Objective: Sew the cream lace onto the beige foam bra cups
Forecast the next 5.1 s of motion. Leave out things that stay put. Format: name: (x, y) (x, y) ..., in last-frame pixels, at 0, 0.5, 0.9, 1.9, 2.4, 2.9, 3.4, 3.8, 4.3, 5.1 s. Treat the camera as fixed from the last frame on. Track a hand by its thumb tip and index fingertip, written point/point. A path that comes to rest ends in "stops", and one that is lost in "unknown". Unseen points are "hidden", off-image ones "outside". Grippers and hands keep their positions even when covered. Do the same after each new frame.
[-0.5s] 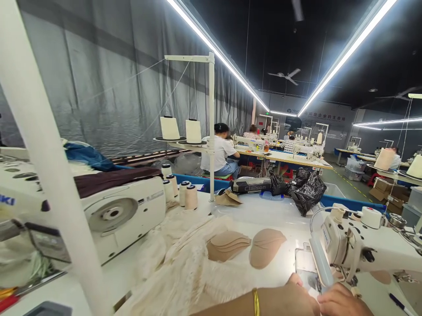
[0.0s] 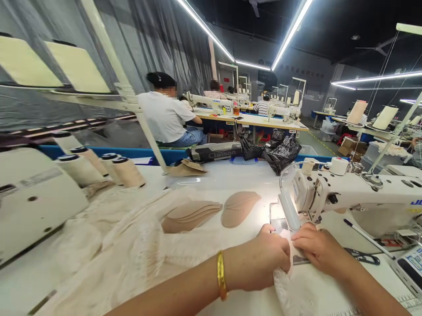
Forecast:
beige foam bra cup with cream lace: (288, 274) (294, 276) (295, 276) (294, 266) (291, 253) (300, 246) (298, 242) (289, 238) (291, 249) (291, 244)
left hand: (276, 276)/(279, 286) (277, 271)/(286, 285) (281, 272)/(286, 285) (274, 251)/(276, 262) (274, 242)/(275, 251) unknown
right hand: (303, 244)/(294, 255) (305, 241)/(294, 243) (305, 242)/(294, 244) (304, 252)/(297, 264) unknown

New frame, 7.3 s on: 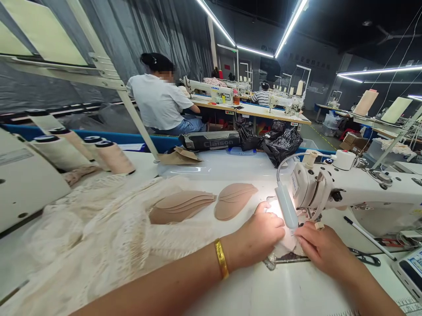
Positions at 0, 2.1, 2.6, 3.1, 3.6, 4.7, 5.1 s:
beige foam bra cup with cream lace: (288, 241) hidden (275, 202) stops
black smartphone: hidden outside outside (351, 309) (307, 312) (310, 314) outside
right hand: (303, 238)/(296, 241) outside outside outside/(382, 301) outside/(332, 297) outside/(335, 299) outside/(338, 304)

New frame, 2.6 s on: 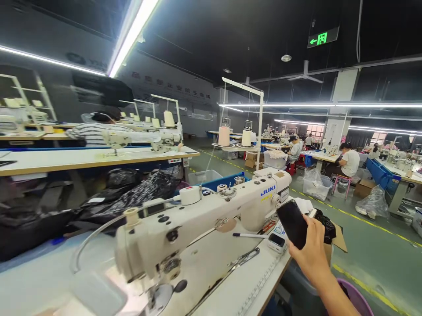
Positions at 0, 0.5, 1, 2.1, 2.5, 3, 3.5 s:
black smartphone: (293, 224) outside outside outside outside outside outside
right hand: (294, 238)/(303, 216) outside/(222, 304) outside outside outside outside outside

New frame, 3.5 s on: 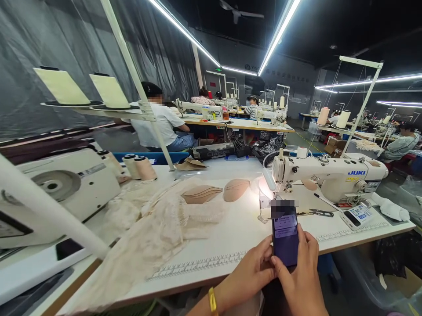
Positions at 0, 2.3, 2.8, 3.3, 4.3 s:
cream lace piece: hidden hidden (175, 242) (223, 228) (241, 249)
left hand: (286, 271)/(290, 238) (256, 261)/(267, 254) (168, 214)/(168, 211) (211, 207)/(210, 214) (234, 225)/(239, 225)

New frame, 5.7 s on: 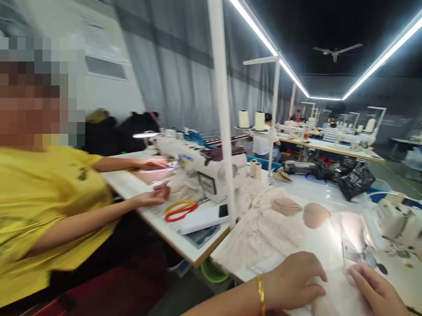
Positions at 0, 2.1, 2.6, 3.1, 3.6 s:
cream lace piece: (336, 294) (353, 300) stops
white power bank with blue lettering: hidden outside outside (321, 310) (297, 305)
right hand: (350, 269)/(355, 288) outside unknown

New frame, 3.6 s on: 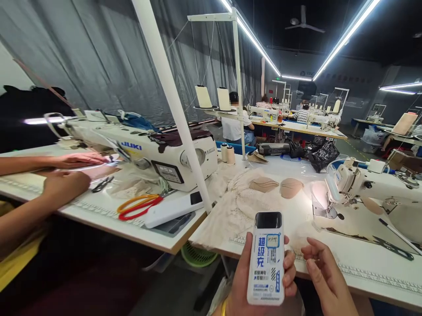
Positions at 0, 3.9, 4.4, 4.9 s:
white power bank with blue lettering: (267, 258) (252, 253) (261, 246) (301, 254)
left hand: (254, 232)/(287, 241) (239, 217)/(264, 222) (247, 210)/(271, 218) (284, 213)/(308, 226)

